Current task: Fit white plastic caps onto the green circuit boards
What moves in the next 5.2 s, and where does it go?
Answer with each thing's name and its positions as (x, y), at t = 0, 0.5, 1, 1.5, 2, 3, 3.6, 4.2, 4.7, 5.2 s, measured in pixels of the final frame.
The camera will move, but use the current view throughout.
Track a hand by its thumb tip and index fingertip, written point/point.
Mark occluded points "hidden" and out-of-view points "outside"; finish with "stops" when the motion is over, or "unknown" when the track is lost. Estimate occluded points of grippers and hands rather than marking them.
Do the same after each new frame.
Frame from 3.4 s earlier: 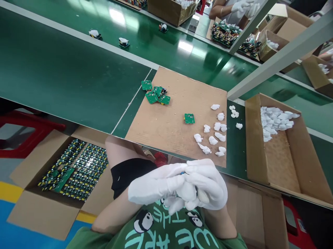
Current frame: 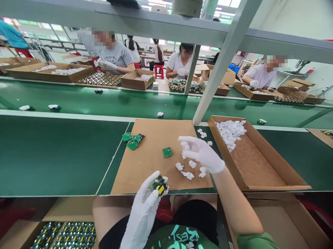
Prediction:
green circuit board: (160, 185) (157, 190) (164, 193) (162, 192) (168, 203) (160, 195) (154, 194) (156, 197) (149, 196) (144, 192)
white plastic cap: (185, 145) (178, 185) (172, 189) (168, 193) (166, 192) (161, 191) (158, 194) (155, 197) (150, 194) (145, 190)
left hand: (156, 187)/(155, 173) (152, 188)/(160, 177) (171, 202)/(164, 183) (167, 201)/(162, 184) (169, 197)/(171, 206) (176, 202)/(180, 213) (180, 212)/(177, 224) (168, 198)/(178, 221) (175, 210)/(171, 226) (158, 194)/(171, 177)
right hand: (182, 149)/(177, 139) (176, 183)/(178, 185) (173, 194)/(170, 182) (168, 204)/(169, 197) (166, 213)/(165, 200) (175, 221)/(169, 200) (173, 229)/(166, 200) (173, 222)/(166, 209) (169, 219)/(161, 200) (174, 197)/(167, 185)

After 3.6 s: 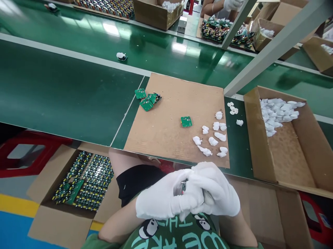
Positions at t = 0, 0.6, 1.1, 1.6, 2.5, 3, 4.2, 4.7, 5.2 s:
green circuit board: (185, 187) (189, 193) (179, 189) (171, 186) (122, 46) stops
green circuit board: (147, 104) (147, 104) (147, 104) (147, 104) (172, 143) (180, 159) hidden hidden (185, 162)
white plastic cap: (192, 189) (188, 192) (180, 188) (170, 183) (119, 41) stops
white plastic cap: (219, 115) (219, 115) (219, 115) (219, 115) (220, 115) (237, 140) hidden hidden (171, 173)
left hand: (207, 201)/(196, 205) (194, 182)/(198, 202) (203, 201)/(190, 206) (181, 174)/(194, 154) (170, 140)/(169, 131) (177, 154)/(182, 141) unknown
right hand: (192, 210)/(187, 179) (191, 201)/(186, 188) (187, 197)/(180, 177) (198, 179)/(188, 162) (215, 112)/(217, 109) (233, 135)/(222, 132) unknown

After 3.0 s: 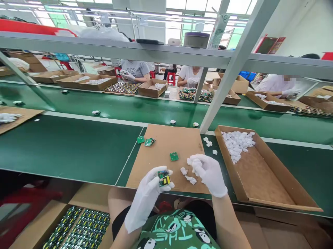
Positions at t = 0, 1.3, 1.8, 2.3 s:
white plastic cap: (190, 162) hidden hidden (144, 175)

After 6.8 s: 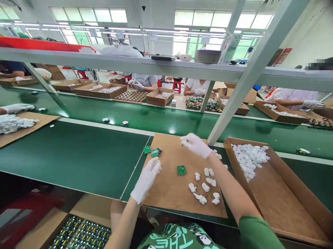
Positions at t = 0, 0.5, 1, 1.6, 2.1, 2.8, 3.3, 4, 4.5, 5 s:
green circuit board: (184, 142) (201, 131) stops
green circuit board: (155, 153) (154, 151) (167, 170) (173, 182) (175, 184) (179, 191) (185, 206) (183, 201) (185, 198) (180, 195)
white plastic cap: (211, 172) (209, 168) (202, 164) (189, 180) (182, 185) (184, 191) (181, 205) (182, 200) (183, 196) (177, 192)
left hand: (161, 160)/(161, 157) (158, 155)/(157, 150) (167, 171)/(165, 165) (167, 178)/(175, 173) (175, 187)/(176, 175) (175, 189)/(183, 177) (184, 197)/(186, 209) (191, 199)/(200, 200) (185, 196)/(199, 201) (191, 190)/(192, 209)
right hand: (182, 143)/(180, 142) (200, 159)/(201, 154) (199, 163)/(195, 159) (189, 177)/(191, 176) (180, 185)/(179, 178) (181, 195)/(180, 186) (185, 223)/(183, 210) (184, 222)/(177, 196) (187, 200)/(177, 192) (181, 213)/(182, 184)

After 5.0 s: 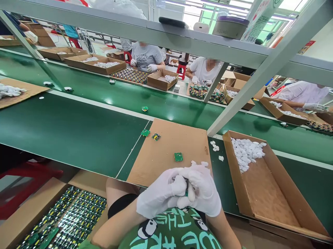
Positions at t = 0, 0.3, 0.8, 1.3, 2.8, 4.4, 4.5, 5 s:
green circuit board: (182, 186) (182, 192) (185, 193) (187, 179) (159, 116) stops
green circuit board: (156, 137) (156, 137) (156, 137) (156, 137) (157, 145) (177, 172) (178, 178) (184, 184)
white plastic cap: (180, 183) (179, 191) (182, 192) hidden (159, 115) stops
white plastic cap: hidden hidden hidden hidden (199, 158) (179, 180) (178, 181) (182, 182)
left hand: (193, 181)/(190, 198) (190, 191)/(193, 200) (186, 180)/(193, 193) (184, 177)/(187, 191) (163, 148)/(158, 138) (182, 172)/(189, 172) (185, 175)/(191, 176) (187, 171)/(196, 176)
right hand: (177, 199)/(182, 172) (179, 205)/(174, 175) (179, 203)/(177, 178) (179, 198)/(170, 172) (199, 156)/(194, 150) (179, 182)/(175, 175) (179, 189)/(178, 172) (186, 192)/(184, 174)

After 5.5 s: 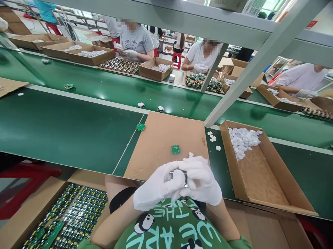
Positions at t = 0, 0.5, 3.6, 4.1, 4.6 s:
green circuit board: (180, 178) (181, 181) hidden (168, 180) (178, 130)
left hand: (187, 177)/(193, 180) (188, 180)/(187, 190) unknown
right hand: (183, 192)/(176, 175) (176, 193)/(170, 170) unknown

